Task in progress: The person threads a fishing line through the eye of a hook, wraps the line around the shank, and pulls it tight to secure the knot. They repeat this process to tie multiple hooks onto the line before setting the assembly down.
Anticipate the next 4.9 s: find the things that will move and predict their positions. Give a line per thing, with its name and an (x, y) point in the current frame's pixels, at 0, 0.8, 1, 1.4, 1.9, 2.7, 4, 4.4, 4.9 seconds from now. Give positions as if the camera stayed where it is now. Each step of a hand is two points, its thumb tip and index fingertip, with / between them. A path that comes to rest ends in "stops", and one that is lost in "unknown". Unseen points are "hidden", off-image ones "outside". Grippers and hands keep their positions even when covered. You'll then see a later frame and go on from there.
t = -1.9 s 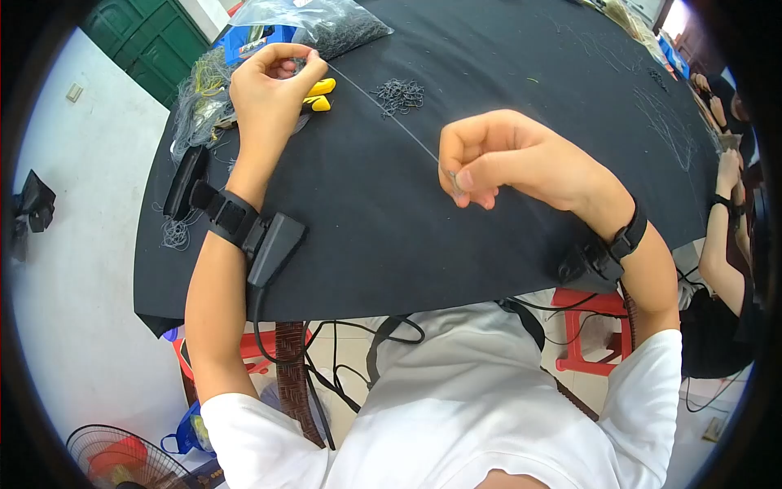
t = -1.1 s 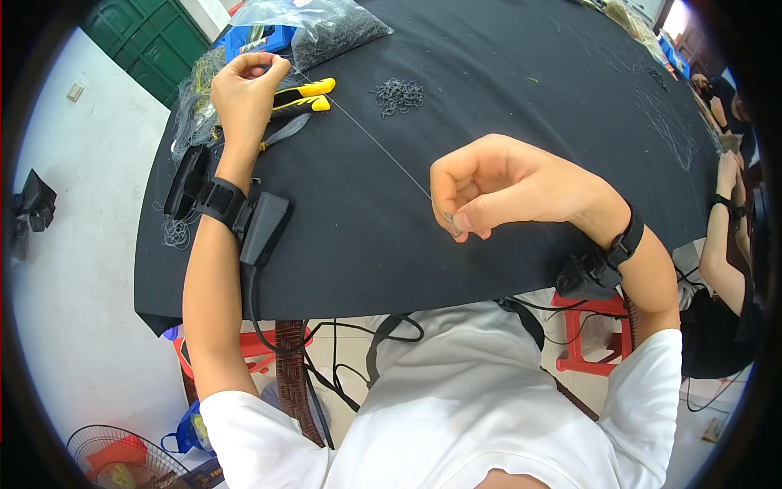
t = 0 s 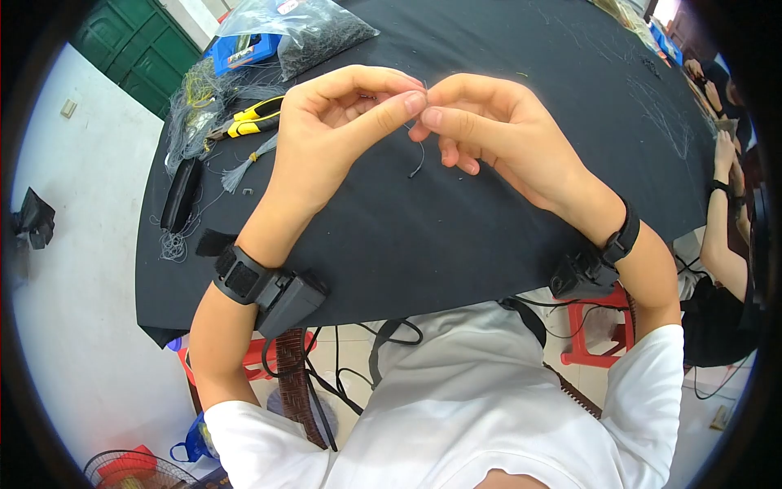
gray fishing line with tied hooks: (422, 134) (424, 136) (424, 136) (439, 96) (603, 55) (676, 51) hidden hidden hidden
left hand: (413, 101)/(419, 84) (417, 108)/(424, 92) (421, 110)/(426, 95) (338, 64)/(348, 55) (441, 127)/(444, 103) (400, 155)/(407, 145) (409, 138)/(421, 139) (421, 145)/(435, 145) (416, 144)/(436, 144)
right hand: (437, 117)/(418, 115) (444, 113)/(419, 116) (443, 117)/(420, 121) (472, 109)/(463, 110) (622, 66)/(611, 62) (679, 43)/(679, 42) (676, 138)/(674, 133) (653, 120)/(649, 114) (596, 86)/(597, 85)

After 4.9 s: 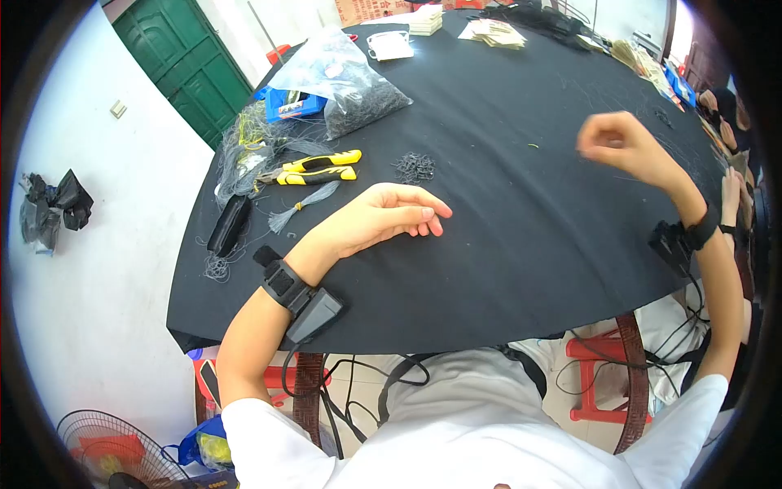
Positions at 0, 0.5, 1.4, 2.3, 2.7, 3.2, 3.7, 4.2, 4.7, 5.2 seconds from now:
small dark fishing hook: hidden hidden hidden hidden hidden (435, 163) (435, 167) (427, 162) (409, 185) (411, 188)
left hand: (430, 214)/(447, 214) (378, 154)/(402, 155) (397, 162)/(425, 171) (405, 174)/(414, 183) (405, 176)/(415, 185) (400, 174)/(410, 184) (403, 178)/(411, 188) (398, 177)/(405, 183) (400, 181)/(407, 182) (398, 174)/(406, 177)
right hand: (588, 156)/(590, 154) outside (405, 169)/(401, 165) (438, 177)/(436, 165) (440, 179)/(444, 175) (438, 162)/(439, 163) (441, 168)/(446, 160) (436, 156)/(444, 151) (420, 187)/(419, 175) (421, 190)/(420, 180)

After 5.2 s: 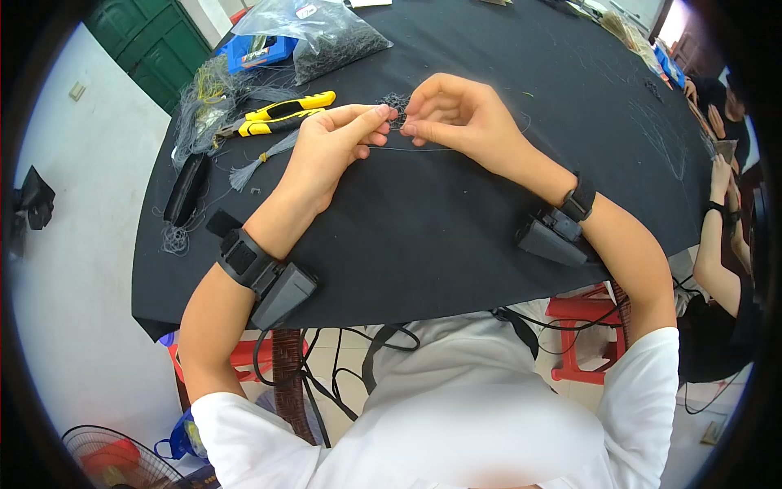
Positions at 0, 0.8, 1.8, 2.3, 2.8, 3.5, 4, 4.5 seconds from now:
left hand: (384, 110)/(392, 116) (395, 115)/(402, 122) (396, 118)/(398, 119) (398, 118)/(400, 120) (398, 119)/(400, 123) (397, 118)/(404, 121) (396, 116)/(401, 122) (388, 108)/(401, 118)
right hand: (415, 128)/(412, 116) (417, 120)/(410, 114) (419, 110)/(414, 116) (418, 123)/(408, 123) stops

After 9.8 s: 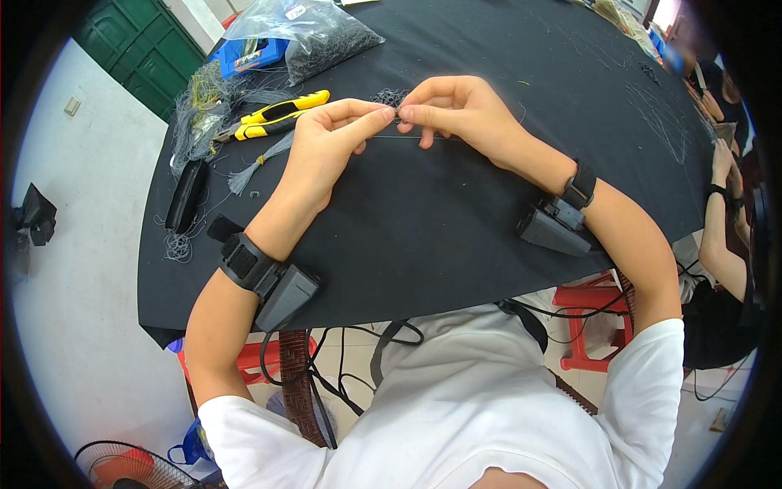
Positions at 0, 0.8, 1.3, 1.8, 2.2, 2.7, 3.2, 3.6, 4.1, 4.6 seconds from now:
thin gray fishing line: (415, 137) (420, 139) (440, 125) (433, 76) (447, 92) (473, 101) (428, 136) (435, 139) (435, 140) (429, 138)
small dark fishing hook: (397, 112) (399, 117) (401, 114) (419, 133) (440, 184) (444, 196) (413, 125) stops
left hand: (389, 112)/(391, 115) (391, 115)/(393, 119) (382, 113)/(392, 113) (405, 129)/(410, 133) (434, 175)/(434, 179) (436, 188)/(437, 191) (396, 131)/(397, 122) stops
right hand: (409, 110)/(403, 116) (404, 147)/(398, 131) (400, 153)/(394, 136) (459, 47)/(453, 45) (489, 34)/(476, 29) (495, 23)/(491, 16) (428, 106)/(428, 82) (423, 121)/(434, 100) (422, 117)/(430, 101) (421, 122)/(425, 108)

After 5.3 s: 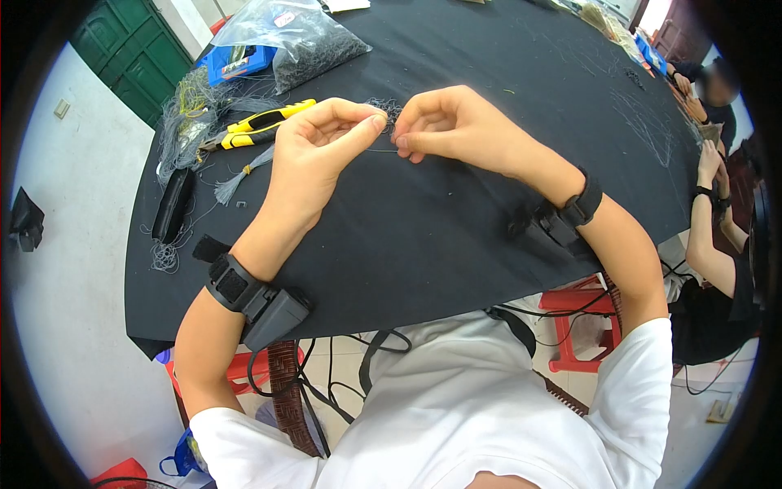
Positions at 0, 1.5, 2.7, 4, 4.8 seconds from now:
thin gray fishing line: (391, 150) (393, 128) (417, 166) (413, 136) (421, 146)
small dark fishing hook: (386, 120) (383, 123) (402, 128) (399, 116) (405, 119)
left hand: (377, 122)/(380, 114) (376, 121)/(376, 114) (387, 133)/(390, 120) (396, 126)/(396, 118) (389, 119)/(392, 107)
right hand: (405, 141)/(399, 142) (416, 124)/(410, 113) (408, 117)/(400, 121) (413, 102)/(407, 93) (401, 118)/(396, 118)

